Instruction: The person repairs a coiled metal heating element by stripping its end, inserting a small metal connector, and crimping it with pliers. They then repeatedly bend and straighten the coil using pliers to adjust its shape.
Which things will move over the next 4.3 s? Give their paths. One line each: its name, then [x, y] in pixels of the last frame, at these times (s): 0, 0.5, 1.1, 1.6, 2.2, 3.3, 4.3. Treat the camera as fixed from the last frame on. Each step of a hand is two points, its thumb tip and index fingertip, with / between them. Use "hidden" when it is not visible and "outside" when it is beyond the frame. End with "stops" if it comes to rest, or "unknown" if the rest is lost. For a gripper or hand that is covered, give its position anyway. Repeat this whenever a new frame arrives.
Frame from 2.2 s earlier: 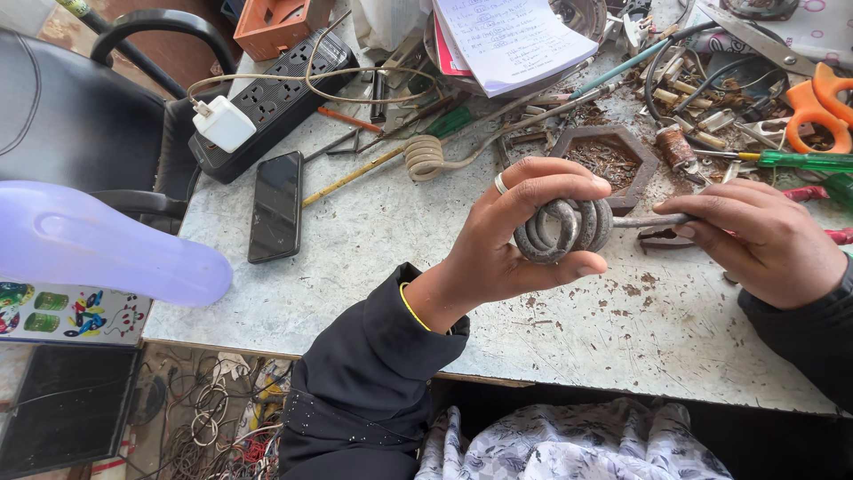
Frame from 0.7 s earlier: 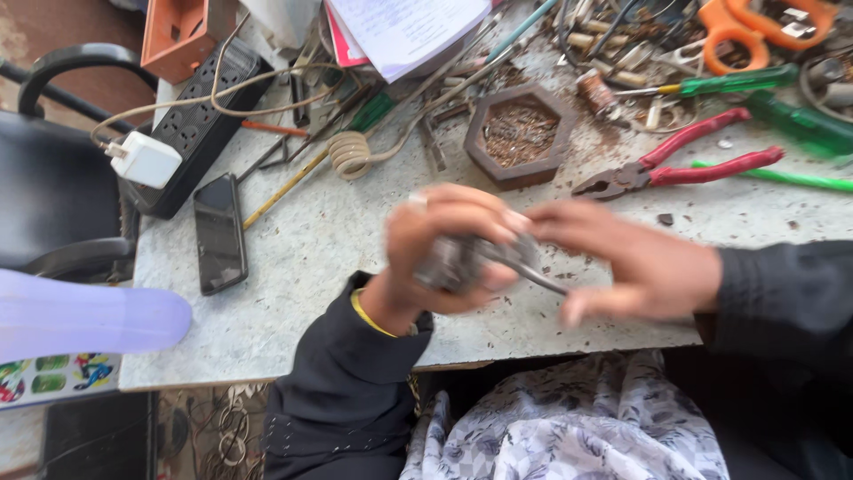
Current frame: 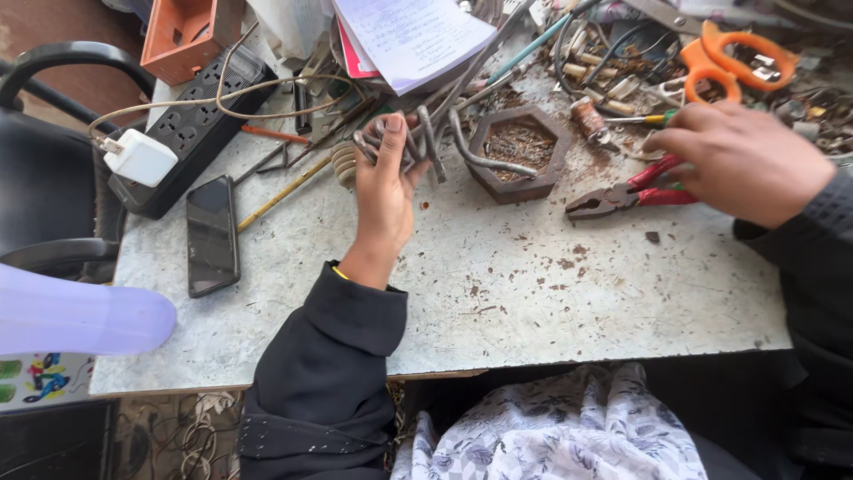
coiled metal heating element: [416, 141] [393, 137] [310, 163] [299, 161] [316, 158] [329, 163] [396, 176]
red-handled pliers: [640, 193] [648, 191] [646, 177] [714, 111] [677, 149] [668, 134] [679, 104]
left hand: [391, 124]/[393, 122] [367, 134]/[351, 120] [236, 140]/[274, 117] [231, 144]/[273, 118] [251, 146]/[300, 118] [273, 151]/[307, 121] [383, 175]/[347, 138]
right hand: [674, 178]/[652, 142] [674, 181]/[660, 152] [677, 164]/[653, 143] [671, 158]/[661, 133] [668, 192]/[624, 179] [698, 168]/[609, 159] [657, 132]/[634, 90]

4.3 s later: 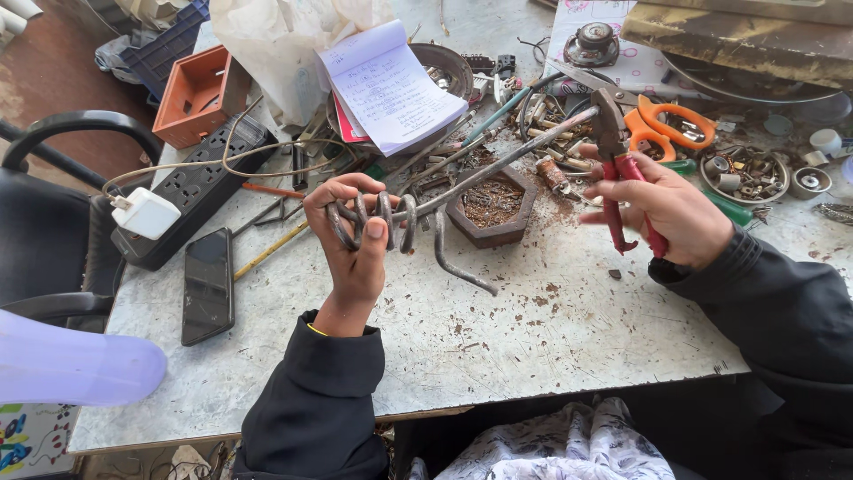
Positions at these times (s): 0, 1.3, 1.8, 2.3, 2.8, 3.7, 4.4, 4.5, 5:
coiled metal heating element: [389, 221] [380, 231] [369, 236] [381, 237] [393, 236] [376, 231] [423, 207] [425, 201] [442, 232]
red-handled pliers: [620, 163] [625, 156] [640, 145] [634, 146] [633, 153] [649, 156] [687, 130] [693, 126] [725, 123]
left hand: [378, 220]/[348, 190] [361, 234]/[327, 205] [344, 244]/[313, 209] [370, 251]/[331, 218] [384, 252]/[342, 219] [354, 238]/[324, 205] [390, 203]/[373, 158] [426, 228]/[379, 153] [459, 273]/[464, 242]
right hand: [607, 185]/[587, 152] [615, 184]/[613, 168] [631, 173]/[625, 147] [623, 173]/[625, 153] [621, 175]/[619, 155] [610, 184]/[612, 175] [650, 142]/[654, 133] [654, 140]/[657, 137] [686, 116]/[698, 129]

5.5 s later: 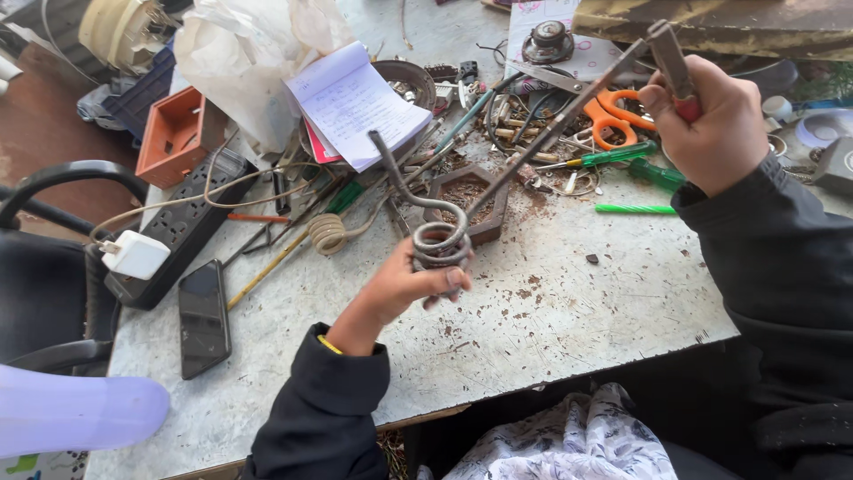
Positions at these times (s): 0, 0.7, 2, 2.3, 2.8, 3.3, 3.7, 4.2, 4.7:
coiled metal heating element: [443, 240] [433, 240] [439, 241] [440, 241] [444, 245] [456, 217] [413, 211] [436, 231] [456, 248]
red-handled pliers: [681, 91] [618, 132] [614, 138] [615, 138] [643, 115] [689, 82] [654, 105] [676, 105] [674, 97]
left hand: [459, 276]/[466, 251] [443, 259]/[419, 219] [437, 249]/[417, 217] [438, 251]/[417, 216] [456, 264]/[437, 225] [461, 285]/[428, 196] [432, 245]/[400, 198] [452, 255]/[436, 202] [464, 270]/[472, 242]
right hand: [647, 92]/[658, 92] [595, 151]/[579, 114] [590, 156]/[587, 141] [592, 154]/[576, 128] [609, 132]/[614, 130] [652, 90]/[657, 94] [620, 111]/[629, 105] [647, 97]/[659, 106] [650, 88]/[668, 100]

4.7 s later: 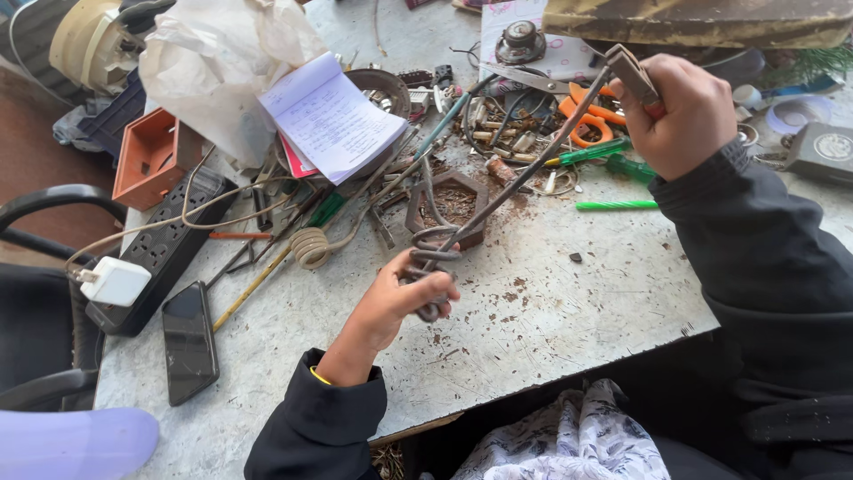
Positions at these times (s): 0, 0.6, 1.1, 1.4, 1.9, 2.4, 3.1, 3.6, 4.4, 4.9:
coiled metal heating element: [435, 253] [366, 227] [423, 250] [376, 220] [355, 220] [313, 233] [343, 272] [323, 226] [304, 243] [294, 251]
red-handled pliers: [644, 91] [587, 130] [620, 90] [599, 101] [597, 109] [561, 179] [576, 186] [553, 172] [555, 212] [549, 216]
left hand: [443, 276]/[451, 246] [391, 257]/[371, 205] [441, 286]/[433, 247] [403, 245]/[367, 198] [380, 244]/[340, 197] [338, 245]/[312, 226] [347, 318]/[359, 293] [339, 237]/[307, 225] [350, 242]/[321, 222] [343, 245]/[309, 223]
right hand: [619, 83]/[638, 95] [563, 153]/[570, 162] [597, 90]/[607, 97] [594, 104]/[597, 99] [578, 124]/[579, 120] [537, 206]/[538, 209] [546, 211]/[546, 203] [532, 191]/[541, 202] [526, 235]/[511, 223] [522, 233]/[511, 222]

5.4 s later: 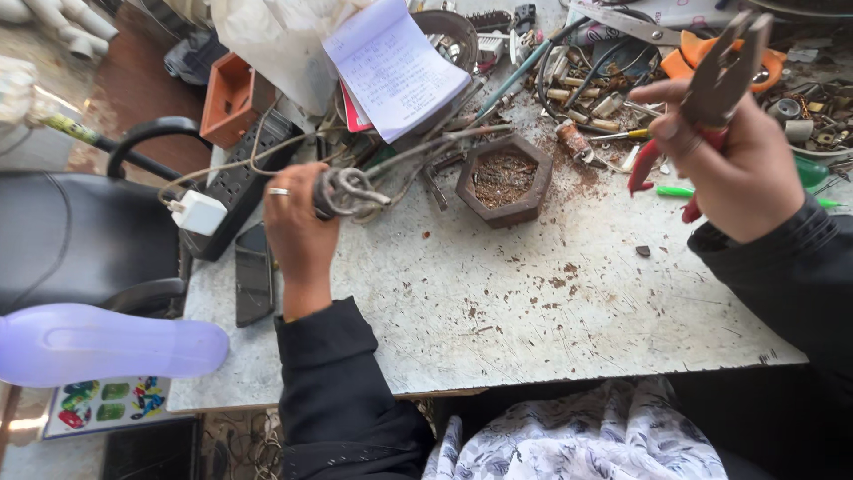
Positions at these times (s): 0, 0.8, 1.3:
coiled metal heating element: [344, 191] [349, 192] [385, 182]
left hand: [338, 184]/[320, 169] [373, 179]/[343, 165] [383, 186]/[362, 162]
right hand: [660, 130]/[645, 111] [677, 113]/[659, 99] [674, 112]/[656, 99]

